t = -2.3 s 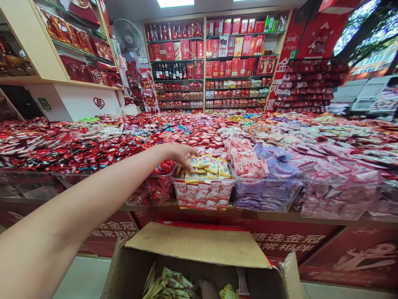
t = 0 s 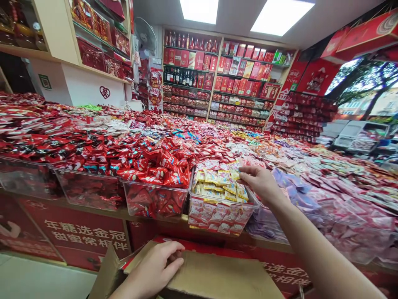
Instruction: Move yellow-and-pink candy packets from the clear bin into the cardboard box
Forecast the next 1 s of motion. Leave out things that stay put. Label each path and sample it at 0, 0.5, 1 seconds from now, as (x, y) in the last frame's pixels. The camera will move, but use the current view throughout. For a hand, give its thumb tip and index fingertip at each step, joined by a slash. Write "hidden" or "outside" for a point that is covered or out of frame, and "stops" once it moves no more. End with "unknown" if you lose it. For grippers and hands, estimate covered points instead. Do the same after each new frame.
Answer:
yellow candy packet: (236, 175) (236, 183) (236, 183)
left hand: (182, 259)/(186, 259) (180, 254)/(185, 250) outside
right hand: (238, 173)/(238, 169) (237, 187)/(239, 182) outside

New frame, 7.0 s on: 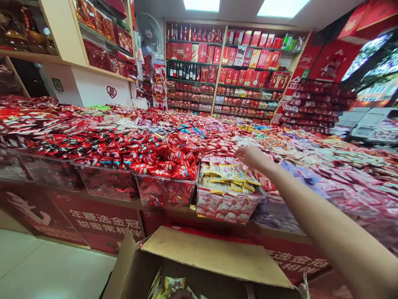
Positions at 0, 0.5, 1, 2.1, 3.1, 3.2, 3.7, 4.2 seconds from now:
pink-and-white candy packet: hidden (220, 266) (225, 238) (221, 151) hidden hidden hidden hidden
right hand: (239, 158)/(235, 158) (228, 264)/(221, 261) (229, 231)/(225, 232) (219, 150)/(220, 151) (215, 159)/(209, 161) (213, 157)/(207, 157) (219, 157)/(214, 159) (224, 160)/(217, 158)

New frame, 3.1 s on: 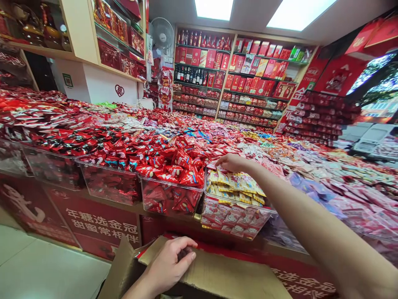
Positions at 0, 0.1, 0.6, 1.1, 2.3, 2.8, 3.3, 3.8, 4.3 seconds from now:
left hand: (193, 253)/(197, 249) (194, 253)/(197, 250) (193, 252)/(197, 249) (194, 250)/(198, 248) outside unknown
right hand: (223, 166)/(216, 167) (221, 163)/(214, 163) (227, 163)/(222, 166) (234, 168)/(227, 165) outside unknown

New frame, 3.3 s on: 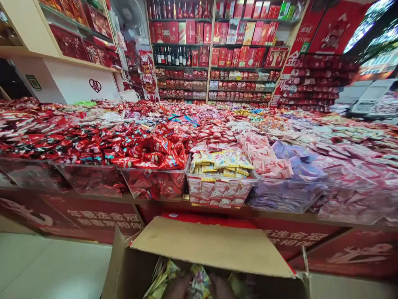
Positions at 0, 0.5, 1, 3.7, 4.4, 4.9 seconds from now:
yellow candy packet: (200, 282) (189, 277) (186, 273) hidden hidden hidden
left hand: (190, 293)/(199, 273) (184, 266)/(185, 266) (184, 264)/(181, 259) outside/(197, 296) (183, 271)/(184, 267) (185, 280)/(187, 272)
right hand: (212, 283)/(204, 280) (221, 279)/(218, 274) (204, 289)/(208, 289) (200, 163)/(197, 163) outside outside

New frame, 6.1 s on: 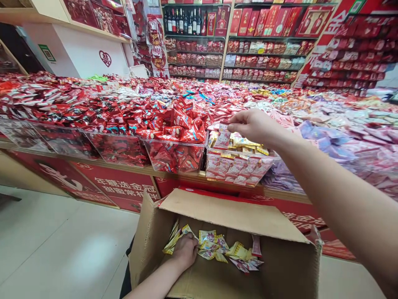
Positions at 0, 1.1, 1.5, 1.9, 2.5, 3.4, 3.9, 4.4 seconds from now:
pink-and-white candy packet: (223, 136) (215, 145) (215, 142) (214, 147) (213, 151) stops
yellow candy packet: hidden hidden hidden hidden hidden (232, 204) (218, 126) (211, 130)
left hand: (194, 249)/(198, 250) (195, 249)/(198, 250) (194, 249)/(197, 251) (194, 248)/(198, 250) (203, 241)/(207, 244) (220, 208)/(222, 202) (194, 191)/(195, 190) (191, 192)/(195, 192)
right hand: (227, 129)/(228, 133) (218, 140)/(220, 146) (221, 136)/(222, 144) (221, 143)/(223, 147) (237, 153)/(233, 153) (243, 217)/(239, 207) (218, 121)/(222, 126) (216, 132)/(220, 135)

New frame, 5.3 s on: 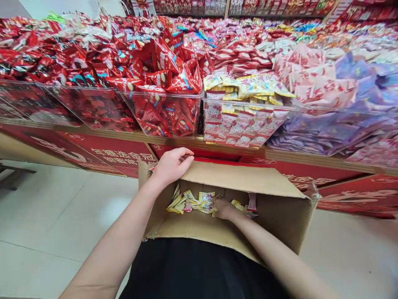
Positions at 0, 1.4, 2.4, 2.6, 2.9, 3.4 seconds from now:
pink-and-white candy packet: hidden (198, 210) (267, 57) (249, 69) (239, 85) (229, 92)
right hand: (216, 213)/(212, 202) (213, 203)/(214, 208) (270, 58)/(278, 39) (250, 71)/(253, 59) (239, 82)/(245, 72) (231, 88)/(231, 77)

